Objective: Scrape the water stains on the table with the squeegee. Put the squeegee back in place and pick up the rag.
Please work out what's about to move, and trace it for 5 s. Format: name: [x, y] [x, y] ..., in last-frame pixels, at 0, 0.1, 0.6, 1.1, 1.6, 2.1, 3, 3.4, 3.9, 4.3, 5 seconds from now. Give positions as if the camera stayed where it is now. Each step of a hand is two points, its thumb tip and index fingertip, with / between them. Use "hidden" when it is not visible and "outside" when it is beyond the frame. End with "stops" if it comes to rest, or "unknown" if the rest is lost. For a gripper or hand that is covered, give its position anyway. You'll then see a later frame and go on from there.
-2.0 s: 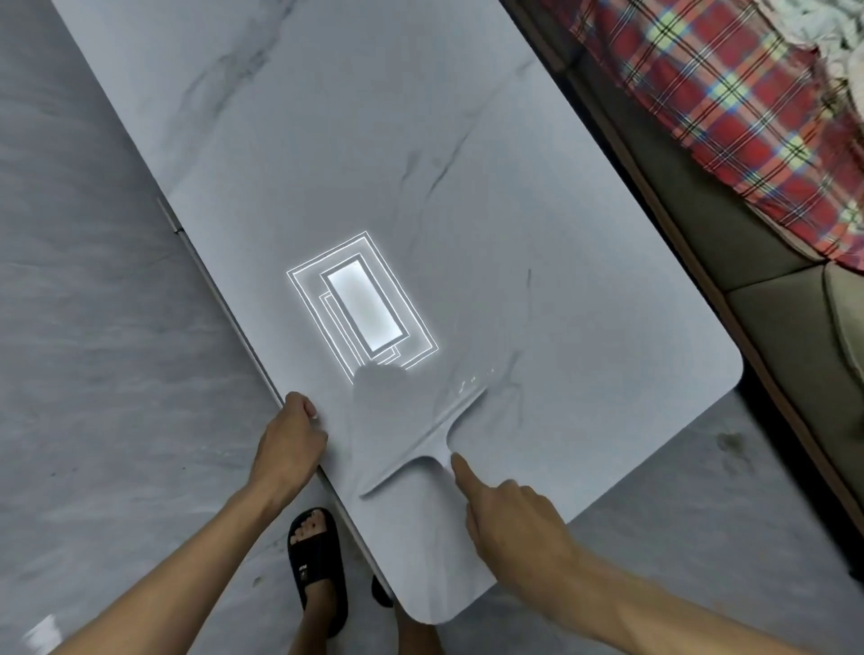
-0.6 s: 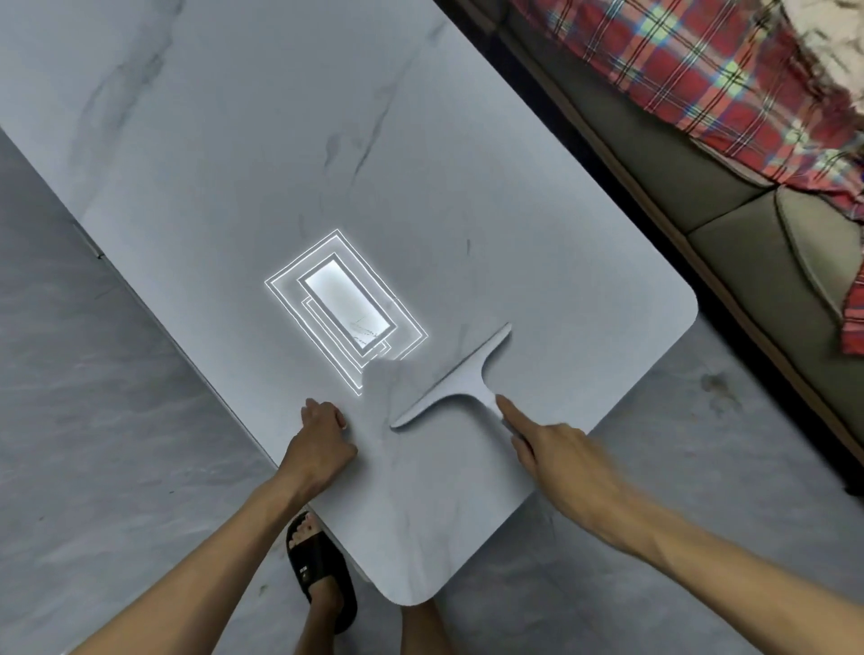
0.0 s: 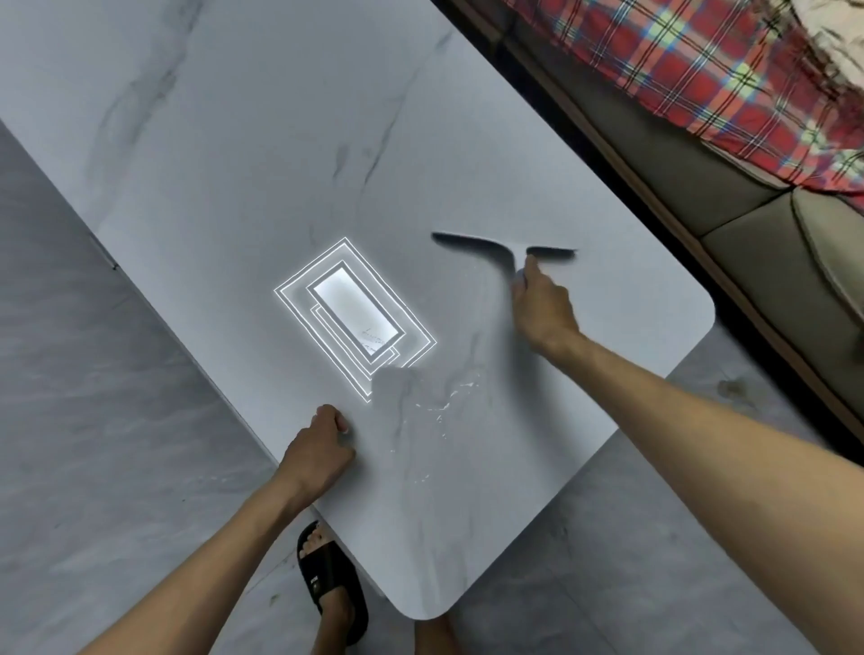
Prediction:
white squeegee with gray handle: [520, 254] [432, 281] [456, 377] [517, 431] [516, 413] [478, 286] outside hidden hidden hidden outside
left hand: [340, 451]/[343, 432] [312, 444]/[316, 426] [332, 461]/[334, 443] [342, 476]/[345, 460] [315, 457]/[319, 443] [268, 450]/[273, 440] outside unknown
right hand: [523, 280]/[524, 258] [450, 338]/[443, 299] [493, 426]/[484, 382] [540, 471]/[537, 423] [523, 444]/[519, 410] [480, 331]/[486, 303] outside unknown

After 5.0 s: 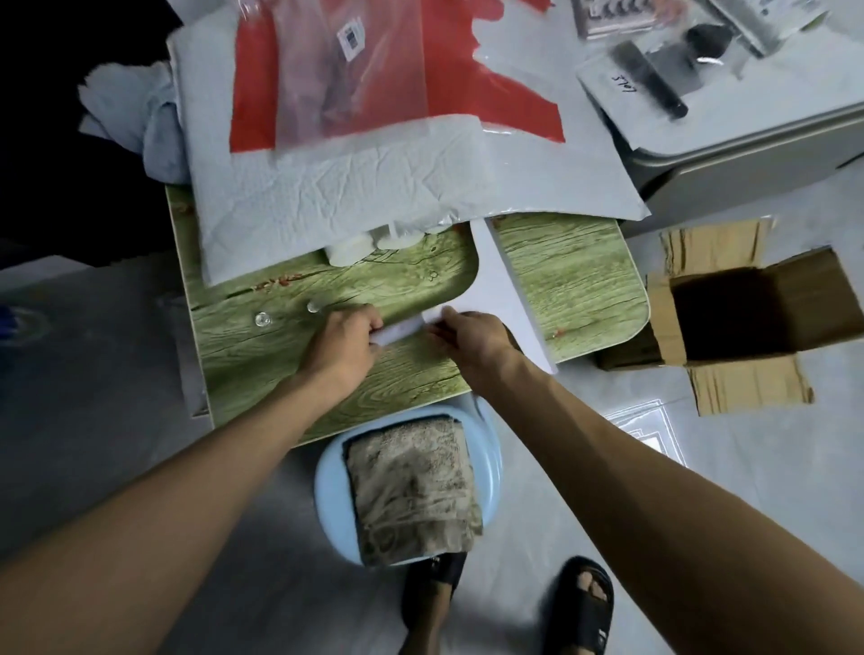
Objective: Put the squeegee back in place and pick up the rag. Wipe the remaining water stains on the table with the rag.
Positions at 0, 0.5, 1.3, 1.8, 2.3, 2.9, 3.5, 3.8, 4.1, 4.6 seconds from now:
gray-brown rag: [412, 489] [412, 489] [439, 499] outside outside outside outside outside outside outside
left hand: [377, 351]/[379, 330] [385, 471]/[383, 441] [436, 500]/[428, 483] outside unknown
right hand: [441, 313]/[432, 322] [459, 448]/[460, 438] [504, 486]/[503, 485] outside unknown

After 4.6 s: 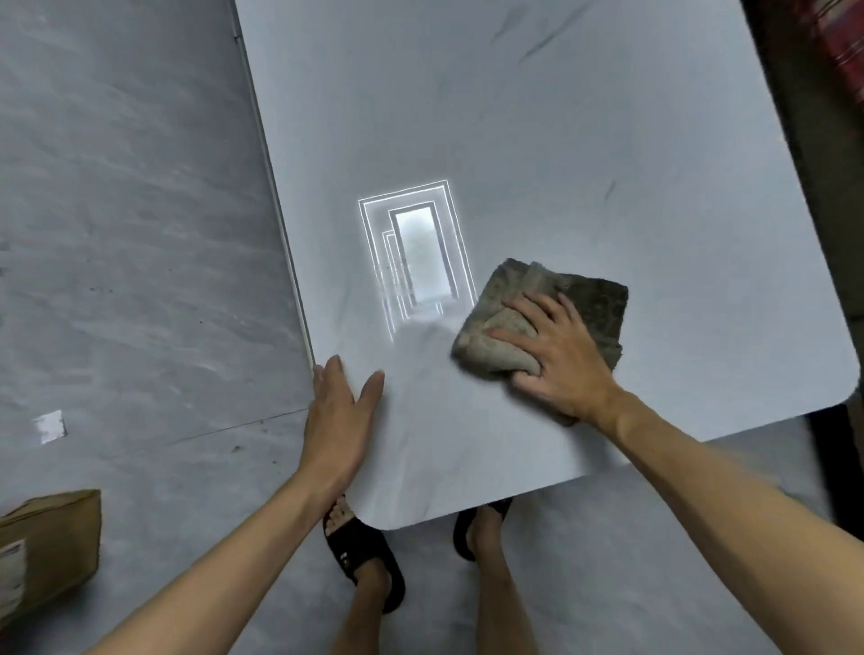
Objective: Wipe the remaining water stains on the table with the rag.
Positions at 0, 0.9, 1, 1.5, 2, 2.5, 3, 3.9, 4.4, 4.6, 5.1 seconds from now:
gray-brown rag: [543, 331] [417, 448] [459, 451] [732, 376] [556, 406] [482, 340] [594, 238] [648, 384] [316, 532] [252, 550] outside
left hand: [376, 367]/[347, 352] [355, 426]/[325, 416] [380, 428]/[343, 414] [412, 415]/[362, 407] [397, 408]/[370, 410] [344, 418]/[351, 428] [345, 405]/[337, 410] [355, 430]/[351, 434] [221, 537]/[234, 527] [190, 632]/[187, 602] outside
right hand: [514, 370]/[491, 330] [408, 532]/[379, 487] [466, 531]/[426, 491] [686, 360]/[719, 345] [570, 466]/[527, 428] [419, 388]/[422, 336] [548, 233]/[582, 209] [574, 386]/[617, 355] [281, 542]/[278, 520] [245, 539]/[243, 522] outside

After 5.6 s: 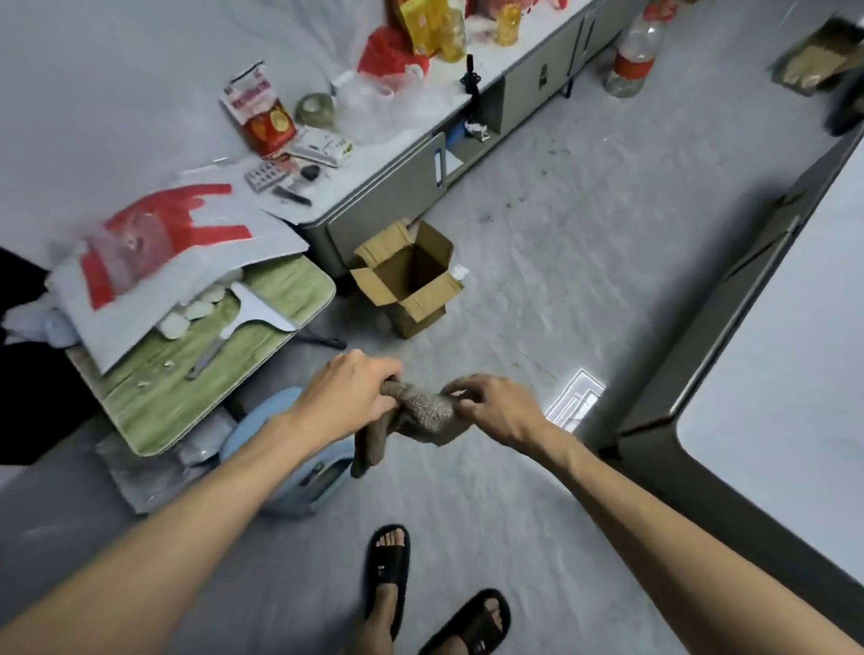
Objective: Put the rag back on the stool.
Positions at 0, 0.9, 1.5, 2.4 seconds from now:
gray-brown rag: [412, 416] [230, 456] [250, 441] [248, 440]
left hand: [393, 399]/[392, 390] [202, 468]/[193, 466] [212, 450]/[213, 442] [210, 456]/[214, 448]
right hand: [458, 408]/[443, 384] [264, 425]/[254, 420] [265, 410]/[258, 404] [266, 412]/[266, 405]

